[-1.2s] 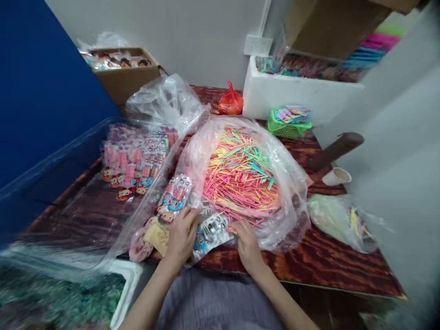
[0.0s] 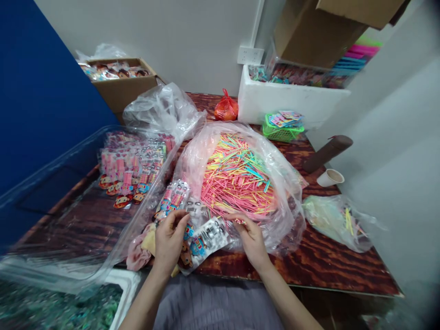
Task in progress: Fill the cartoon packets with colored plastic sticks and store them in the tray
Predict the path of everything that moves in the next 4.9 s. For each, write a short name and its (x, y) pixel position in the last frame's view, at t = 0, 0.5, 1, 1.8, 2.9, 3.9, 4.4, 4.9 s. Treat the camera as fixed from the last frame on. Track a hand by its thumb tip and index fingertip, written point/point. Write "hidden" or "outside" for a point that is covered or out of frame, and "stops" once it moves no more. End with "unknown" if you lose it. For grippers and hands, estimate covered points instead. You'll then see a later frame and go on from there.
cartoon foil packet: (186, 234) (200, 239) (204, 239) (205, 244) (193, 240) (172, 205) stops
bunch of pink and yellow plastic sticks: (239, 221) (242, 202) (217, 207) (223, 211) (192, 231) hidden hidden hidden
left hand: (188, 215)/(188, 214) (202, 220)/(205, 225) (205, 222)/(210, 228) (206, 229)/(213, 231) (194, 226)/(199, 228) unknown
right hand: (235, 222)/(226, 216) (239, 197)/(235, 197) (216, 200)/(212, 204) (221, 202)/(217, 206) (198, 227)/(193, 229) (238, 203)/(235, 201) (250, 197)/(249, 200) (247, 197)/(247, 203)

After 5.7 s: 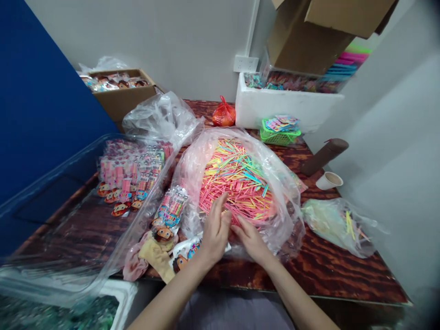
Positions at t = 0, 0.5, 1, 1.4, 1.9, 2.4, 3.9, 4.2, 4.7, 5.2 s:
cartoon foil packet: (196, 248) (196, 248) (196, 248) (198, 250) (193, 243) (192, 242) (200, 249) (199, 247) (190, 254) (169, 213)
bunch of pink plastic sticks: (234, 218) (240, 233) (241, 233) (242, 235) (242, 234) (242, 236) (223, 219) (205, 232) (197, 243) hidden
left hand: (229, 213)/(230, 196) (215, 234)/(219, 223) (204, 236)/(207, 220) (200, 231)/(201, 234) (197, 235)/(196, 220) (197, 228)/(199, 230) (207, 233)/(212, 229) (202, 233)/(206, 226) (197, 237)/(201, 231) (173, 209)/(175, 204)
right hand: (234, 224)/(231, 228) (238, 232)/(233, 236) (238, 234)/(233, 234) (239, 236)/(233, 235) (238, 236)/(232, 235) (238, 236)/(232, 235) (218, 219)/(214, 214) (217, 223)/(211, 214) (205, 232)/(197, 234) (251, 215)/(246, 217)

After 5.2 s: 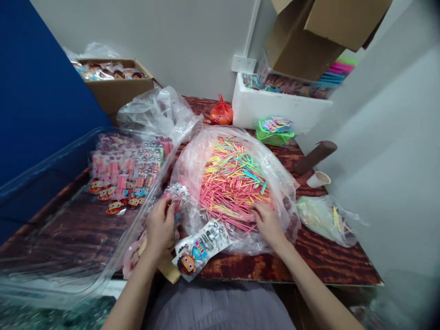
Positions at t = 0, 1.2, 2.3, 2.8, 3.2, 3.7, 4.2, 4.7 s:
bunch of mostly pink plastic sticks: hidden (247, 203) hidden (244, 233) (244, 233) (243, 233) (247, 222) (231, 209)
left hand: (175, 205)/(176, 201) (194, 212)/(194, 198) (252, 248)/(252, 218) (212, 238)/(206, 229) (203, 227)/(203, 230) (197, 222)/(202, 219) (200, 222)/(204, 219) (212, 230)/(215, 227)
right hand: (251, 211)/(246, 212) (246, 200)/(245, 204) (239, 234)/(230, 226) (237, 232)/(232, 235) (238, 232)/(232, 236) (237, 232)/(232, 236) (243, 220)/(239, 221) (227, 203)/(224, 207)

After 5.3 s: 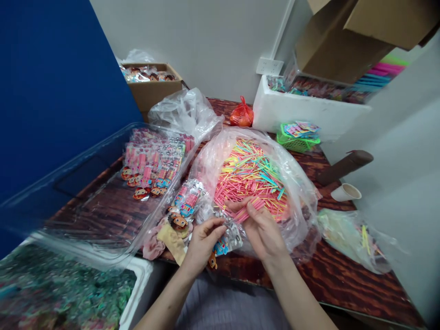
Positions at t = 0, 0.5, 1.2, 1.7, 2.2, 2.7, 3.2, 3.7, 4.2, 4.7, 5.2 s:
cartoon foil packet: (221, 241) (220, 238) (221, 240) (223, 239) (221, 238) (220, 242) (221, 237) (222, 239) (223, 237) (222, 237) (197, 224)
bunch of mostly pink plastic sticks: (249, 209) (237, 214) (238, 214) (235, 217) (230, 223) (228, 229) (229, 229) (226, 234) (228, 233) (226, 230) (202, 221)
left hand: (226, 227)/(227, 222) (224, 224)/(227, 223) (223, 218)/(226, 219) (225, 218)/(227, 217) (223, 218)/(226, 223) (227, 221)/(228, 226) (226, 224)/(229, 227) (225, 224)/(230, 230) (227, 226)/(231, 230) (224, 223)/(229, 224) (203, 207)/(204, 207)
right hand: (249, 202)/(243, 203) (231, 213)/(226, 217) (238, 212)/(232, 211) (250, 202)/(242, 202) (256, 193)/(252, 195) (251, 195)/(246, 197) (242, 202)/(235, 204) (250, 198)/(245, 200) (235, 206)/(227, 211) (236, 216)/(233, 214) (239, 221)/(232, 214)

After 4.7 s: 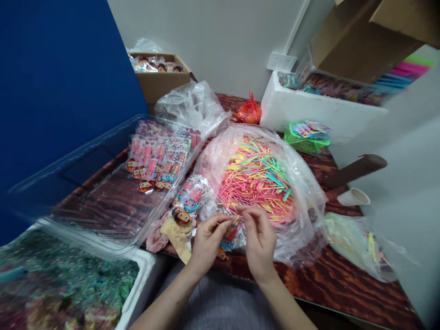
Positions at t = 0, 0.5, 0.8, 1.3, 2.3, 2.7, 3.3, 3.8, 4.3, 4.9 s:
cartoon foil packet: (228, 236) (202, 221) (193, 197) stops
cartoon foil packet: hidden (220, 237) (220, 237) (220, 237) (220, 237) (220, 237) (220, 237) (220, 237) (222, 236) (229, 232)
bunch of mostly pink plastic sticks: (232, 228) (207, 218) hidden hidden hidden hidden hidden hidden hidden hidden
bunch of pink and yellow plastic sticks: hidden hidden hidden hidden hidden (269, 212) (264, 222) (260, 233) (261, 233) (261, 203)
left hand: (229, 221)/(234, 223) (209, 204)/(209, 204) (200, 192)/(195, 181) (203, 200)/(198, 183) (202, 212)/(199, 197) (214, 214)/(211, 199) (265, 244)/(271, 219) (226, 227)/(225, 213) (224, 219)/(226, 220) (233, 220)/(236, 221)
right hand: (243, 215)/(240, 212) (245, 220)/(238, 212) (261, 225)/(255, 226) (277, 215)/(272, 215) (283, 214)/(281, 215) (271, 211)/(268, 214) (259, 235)/(251, 228) (256, 232)/(250, 235) (256, 233)/(250, 235) (262, 197)/(257, 198)

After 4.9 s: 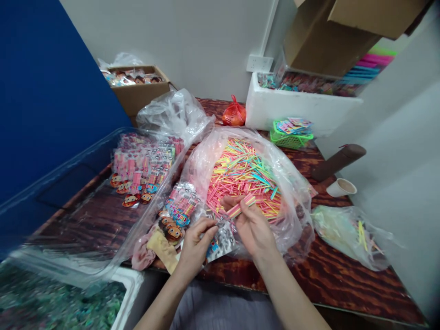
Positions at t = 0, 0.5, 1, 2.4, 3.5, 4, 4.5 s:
cartoon foil packet: (212, 240) (210, 235) (187, 242) (182, 208) (179, 211) stops
cartoon foil packet: (223, 242) (223, 242) (223, 242) (223, 242) (223, 242) (223, 242) (209, 241)
bunch of pink and yellow plastic sticks: (241, 206) (216, 223) (194, 233) hidden hidden hidden hidden
bunch of mixed colored plastic sticks: hidden hidden hidden (275, 209) (247, 233) (249, 234) (250, 234)
left hand: (217, 226)/(221, 228) (213, 226)/(215, 219) (201, 235)/(203, 231) (187, 216)/(185, 202) (238, 236)/(237, 213) (219, 233)/(217, 215) (206, 228)/(205, 229)
right hand: (241, 200)/(237, 201) (226, 216)/(223, 209) (204, 235)/(194, 229) (273, 211)/(269, 214) (244, 234)/(238, 234) stops

